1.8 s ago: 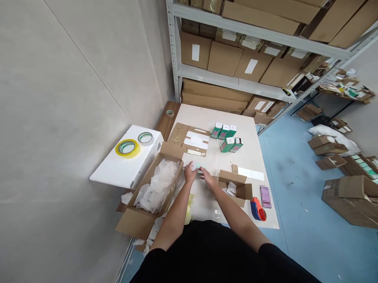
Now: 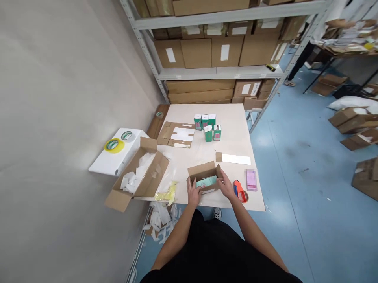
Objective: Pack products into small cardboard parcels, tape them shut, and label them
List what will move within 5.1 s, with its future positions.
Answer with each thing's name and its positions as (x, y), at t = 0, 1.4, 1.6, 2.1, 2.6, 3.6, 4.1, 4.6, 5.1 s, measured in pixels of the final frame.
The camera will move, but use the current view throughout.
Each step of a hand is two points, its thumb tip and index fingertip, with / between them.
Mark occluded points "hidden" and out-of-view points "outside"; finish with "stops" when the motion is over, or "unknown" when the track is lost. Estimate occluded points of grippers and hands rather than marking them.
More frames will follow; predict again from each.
small cardboard parcel box: (205, 178) (148, 200) (148, 198) (158, 194) (179, 182) (203, 173) stops
green product carton: (207, 182) (152, 198) (152, 198) (164, 193) (179, 186) (205, 174) (207, 174) (205, 174) (204, 172)
white packing paper wad: hidden (129, 190) (130, 189) (132, 176) (179, 180) (201, 172) stops
left hand: (201, 191)/(201, 191) (151, 211)/(151, 212) (151, 211)/(152, 211) (160, 207)/(160, 207) (180, 196)/(181, 196) (194, 181)/(191, 172) (192, 189)/(194, 174) (188, 187)/(194, 175) (192, 178)/(194, 173)
right hand: (217, 180)/(219, 168) (126, 190)/(125, 192) (129, 193)/(125, 196) (134, 176)/(129, 174) (182, 182)/(180, 182) (216, 177)/(217, 170) (213, 186)/(216, 176) (217, 196)/(214, 179) (215, 184)/(217, 178)

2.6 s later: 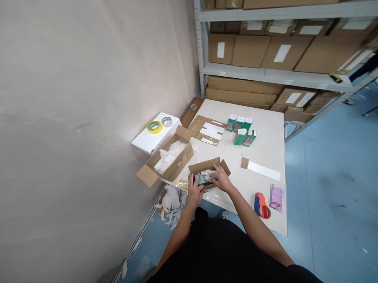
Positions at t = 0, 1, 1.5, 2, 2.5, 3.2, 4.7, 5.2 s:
small cardboard parcel box: (207, 175) (230, 174) (229, 175) (228, 175) (229, 173) (229, 177) (227, 175) (225, 176)
green product carton: (204, 179) (231, 175) (231, 175) (229, 174) (229, 173) hidden hidden hidden
white packing paper wad: (209, 175) (227, 172) (229, 172) (227, 172) (228, 172) hidden hidden hidden
orange and blue tape dispenser: (262, 206) (262, 206) (262, 206) (262, 206) (262, 206) (262, 206) (248, 179) (233, 173)
left hand: (205, 189)/(205, 189) (218, 179)/(216, 169) (213, 186)/(219, 172) (210, 182)/(218, 173) (216, 175)/(218, 171) (219, 174)/(225, 165) (220, 186)/(222, 170) (223, 173)/(224, 166)
right hand: (211, 177)/(209, 177) (245, 182)/(246, 175) (237, 190)/(240, 181) (238, 201)/(238, 183) (240, 188)/(242, 183) (238, 182)/(245, 179) (245, 185)/(249, 179) (230, 178)/(232, 172)

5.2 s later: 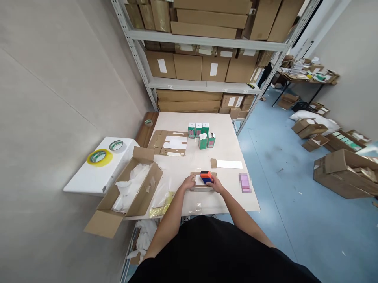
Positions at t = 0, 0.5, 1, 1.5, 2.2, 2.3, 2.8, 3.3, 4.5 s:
orange and blue tape dispenser: (207, 178) (205, 178) (206, 177) (207, 177) (209, 178) (208, 178) (208, 178) (207, 178) (231, 179)
left hand: (198, 181)/(197, 174) (204, 171)/(203, 172) (198, 170)/(199, 172) (192, 171)/(192, 173) (183, 179)/(184, 181) (183, 180)/(184, 183) (189, 180)/(188, 184) (191, 181)/(190, 181) (194, 178)/(194, 178)
right hand: (206, 183)/(206, 177) (205, 184)/(204, 177) (208, 181)/(207, 175) (209, 180)/(209, 176) (209, 179)/(214, 180) (209, 179)/(214, 180) (208, 179)/(214, 180) (208, 179)/(213, 179) (231, 181)/(237, 179)

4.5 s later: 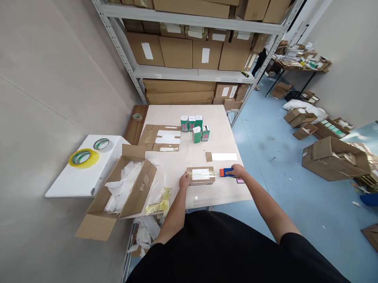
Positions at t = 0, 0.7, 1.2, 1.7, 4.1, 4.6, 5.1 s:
small cardboard parcel box: (201, 175) (189, 175) (182, 177) hidden (203, 175) (201, 175) (195, 174)
orange and blue tape dispenser: (226, 172) (207, 172) (186, 171) (205, 169) (212, 174) (229, 175) (214, 174)
left hand: (189, 173)/(190, 173) (177, 173)/(175, 173) (178, 169)/(178, 169) unknown
right hand: (226, 174)/(231, 172) (206, 173)/(212, 174) (185, 173)/(193, 171) (205, 171)/(213, 171) (212, 174)/(219, 173) (229, 174)/(236, 175) (213, 173)/(220, 175)

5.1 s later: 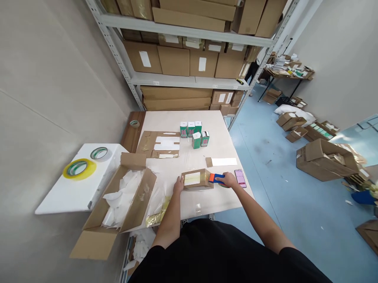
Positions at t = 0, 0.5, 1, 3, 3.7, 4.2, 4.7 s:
small cardboard parcel box: (197, 180) (184, 181) (194, 180) (196, 177) (189, 168) (189, 166) (196, 171)
orange and blue tape dispenser: (216, 178) (190, 174) (198, 173) (225, 183) stops
left hand: (183, 175)/(179, 175) (181, 169)/(177, 166) (188, 171)/(184, 168) (189, 170)/(185, 168) (185, 171)/(185, 171) (198, 174)/(194, 167) (203, 181)/(202, 175)
right hand: (216, 178)/(223, 180) (188, 175)/(197, 175) (197, 175)/(205, 173) (199, 176)/(200, 172) (201, 173)/(204, 167) (217, 164)/(219, 158) (228, 159)/(233, 159)

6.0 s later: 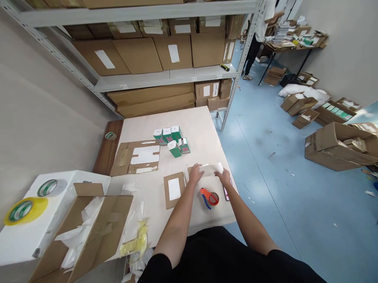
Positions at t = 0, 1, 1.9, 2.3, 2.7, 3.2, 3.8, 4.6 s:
white label strip: (210, 167) (205, 174) (202, 177) (201, 176) (203, 184) stops
single white label: hidden hidden (228, 167) (218, 173) (198, 178) (178, 176) (182, 183) (179, 191)
left hand: (204, 171)/(203, 167) (203, 166)/(202, 173) (199, 169)/(197, 169) (207, 165)/(204, 162) (194, 186)/(191, 186) (179, 184)/(179, 182) (183, 187)/(176, 178) (177, 194)/(180, 194)
right hand: (215, 172)/(216, 172) (212, 172)/(211, 174) (233, 166)/(232, 164) (223, 171)/(222, 170) (201, 176)/(202, 176) (193, 188)/(192, 187) (191, 190)/(192, 190) (188, 195)/(190, 196)

